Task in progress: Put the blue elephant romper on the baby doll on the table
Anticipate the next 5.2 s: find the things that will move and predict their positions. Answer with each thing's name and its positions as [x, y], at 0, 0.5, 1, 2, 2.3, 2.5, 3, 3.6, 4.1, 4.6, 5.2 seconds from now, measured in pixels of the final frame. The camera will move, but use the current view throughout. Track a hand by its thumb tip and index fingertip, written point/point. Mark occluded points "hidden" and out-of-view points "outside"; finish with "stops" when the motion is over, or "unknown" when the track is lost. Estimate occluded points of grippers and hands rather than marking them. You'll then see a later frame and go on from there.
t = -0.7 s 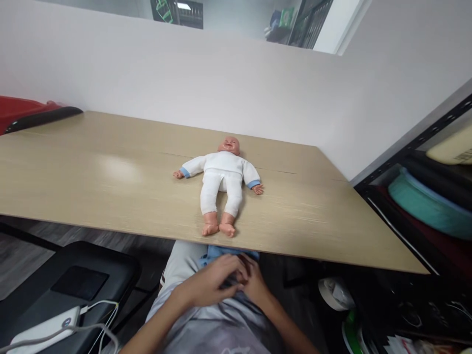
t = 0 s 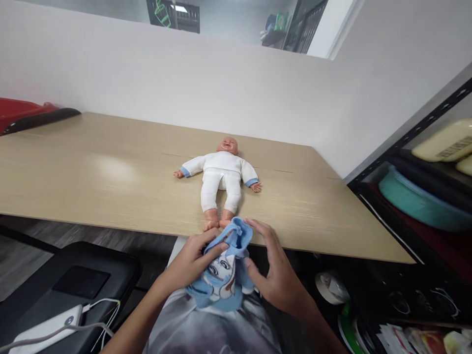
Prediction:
blue elephant romper: [223, 267] [226, 255] [239, 243] [230, 266] [215, 257] [218, 247] [219, 247] [217, 240] [222, 245] [222, 246] [218, 242]
left hand: [229, 245]/[233, 243] [217, 220]/[222, 224] [225, 232]/[223, 225] [224, 250]/[222, 241] [226, 232]/[225, 225] [219, 240]/[222, 219] [210, 234]/[214, 222] [211, 211]/[222, 205] [205, 229]/[209, 238] [207, 221]/[207, 218] [201, 228]/[206, 217]
right hand: [248, 255]/[247, 222] [254, 221]/[247, 223] [264, 209]/[259, 212] [241, 233]/[250, 229] [224, 266]/[220, 231] [225, 224]/[221, 217] [221, 246]/[213, 225] [225, 242]/[215, 222] [215, 244]/[209, 235] [217, 226]/[212, 222] [221, 227]/[215, 212]

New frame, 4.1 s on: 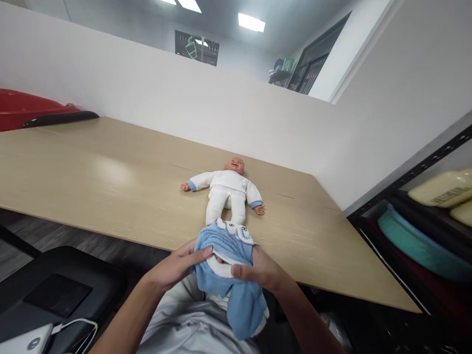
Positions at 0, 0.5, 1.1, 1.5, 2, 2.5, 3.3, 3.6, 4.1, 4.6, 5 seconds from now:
blue elephant romper: [230, 269] [226, 270] [219, 264] [222, 245] [231, 235] [225, 230] [231, 234] [240, 233] [237, 234] [238, 236] [234, 227]
left hand: [214, 249]/[215, 260] [214, 240]/[212, 237] [203, 247]/[208, 235] [211, 229]/[214, 222] [217, 229]/[216, 224] [209, 214]/[210, 212] [214, 205]/[209, 201] [241, 234]/[244, 219] [244, 221]/[246, 221] [237, 232]/[242, 231] [242, 219]/[240, 222]
right hand: [225, 268]/[216, 256] [223, 247]/[217, 241] [223, 248]/[218, 231] [225, 246]/[219, 237] [230, 232]/[228, 220] [238, 225]/[232, 210] [243, 251]/[244, 239] [249, 222]/[246, 216] [243, 235]/[237, 227] unknown

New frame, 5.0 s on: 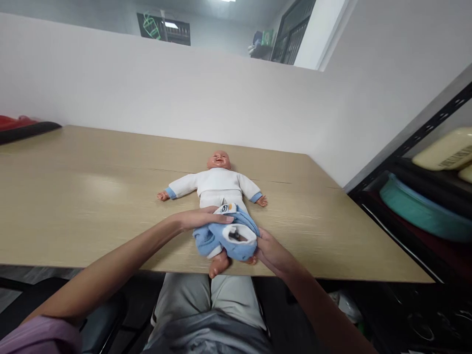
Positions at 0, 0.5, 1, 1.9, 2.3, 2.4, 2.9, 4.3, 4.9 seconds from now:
baby doll in white clothes: [221, 191] [221, 191] [221, 191] [218, 184] [216, 182] [217, 183] [216, 184] [217, 182] [218, 179]
blue elephant romper: [227, 234] [239, 240] [243, 256] [230, 218] [228, 214] [228, 214] [226, 212] [216, 198] [218, 191]
left hand: [234, 224]/[234, 225] [234, 240]/[235, 238] [238, 249]/[235, 243] [232, 224]/[235, 215] [227, 223]/[225, 217] [227, 223]/[223, 219] [226, 223]/[226, 215] [203, 180]/[200, 183] [207, 172]/[210, 175]
right hand: [240, 231]/[240, 239] [244, 244]/[242, 230] [255, 265]/[249, 248] [243, 227]/[241, 209] [244, 219]/[241, 212] [243, 220]/[241, 214] [242, 226]/[234, 209] [230, 180]/[233, 183] [236, 182]/[241, 177]

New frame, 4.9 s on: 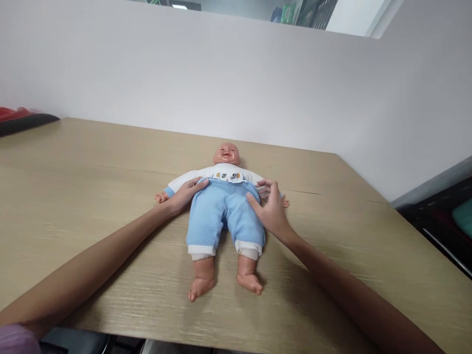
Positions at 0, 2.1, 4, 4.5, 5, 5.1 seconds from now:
baby doll in white clothes: [226, 187] [221, 190] [231, 195] [231, 197] [229, 203] [227, 208]
blue elephant romper: [225, 207] [223, 211] [231, 217] [232, 215] [231, 224] [227, 230]
left hand: [212, 183]/[216, 183] [189, 210]/[198, 194] [210, 204]/[210, 198] [205, 200]/[215, 198] [197, 206]/[203, 198] [191, 214]/[199, 202]
right hand: [249, 196]/[257, 189] [253, 210]/[249, 202] unknown

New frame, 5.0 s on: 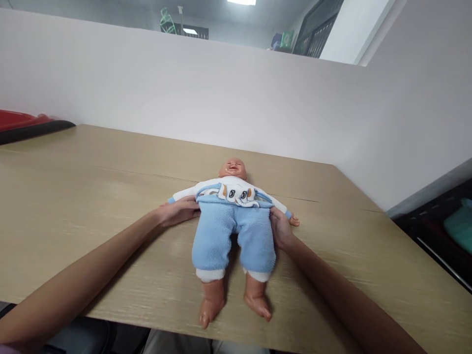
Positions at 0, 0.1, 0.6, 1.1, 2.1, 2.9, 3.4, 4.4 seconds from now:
baby doll in white clothes: [235, 205] [233, 208] [229, 203] [229, 203] [234, 196] [235, 193] [237, 190] [240, 187]
left hand: [204, 207]/[210, 201] [199, 214]/[206, 203] [208, 212]/[207, 204] [208, 189]/[207, 191] [215, 187]/[213, 189] [203, 192]/[200, 189] [210, 175]/[200, 184] [199, 188]/[195, 180]
right hand: [265, 204]/[259, 209] [265, 210]/[259, 208] [257, 207]/[260, 207] [251, 189]/[255, 193] [211, 186]/[208, 179] [226, 183]/[217, 175] unknown

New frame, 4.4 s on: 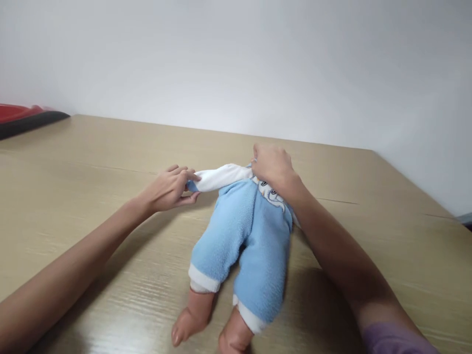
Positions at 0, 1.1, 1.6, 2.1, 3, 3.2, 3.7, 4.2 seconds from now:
baby doll in white clothes: [255, 197] [253, 198] [249, 195] [248, 197] [249, 207] [253, 208] [256, 211] [256, 212]
blue elephant romper: [246, 231] [245, 235] [243, 232] [242, 236] [234, 239] [236, 239] [240, 240] [241, 242]
left hand: [200, 193]/[196, 182] [226, 184]/[230, 183] unknown
right hand: [255, 163]/[254, 160] [242, 169]/[241, 173] [243, 167]/[240, 167] [239, 167]/[242, 166] [314, 226]/[315, 210] [310, 220]/[324, 209] [305, 209]/[315, 197] [288, 219]/[290, 212]

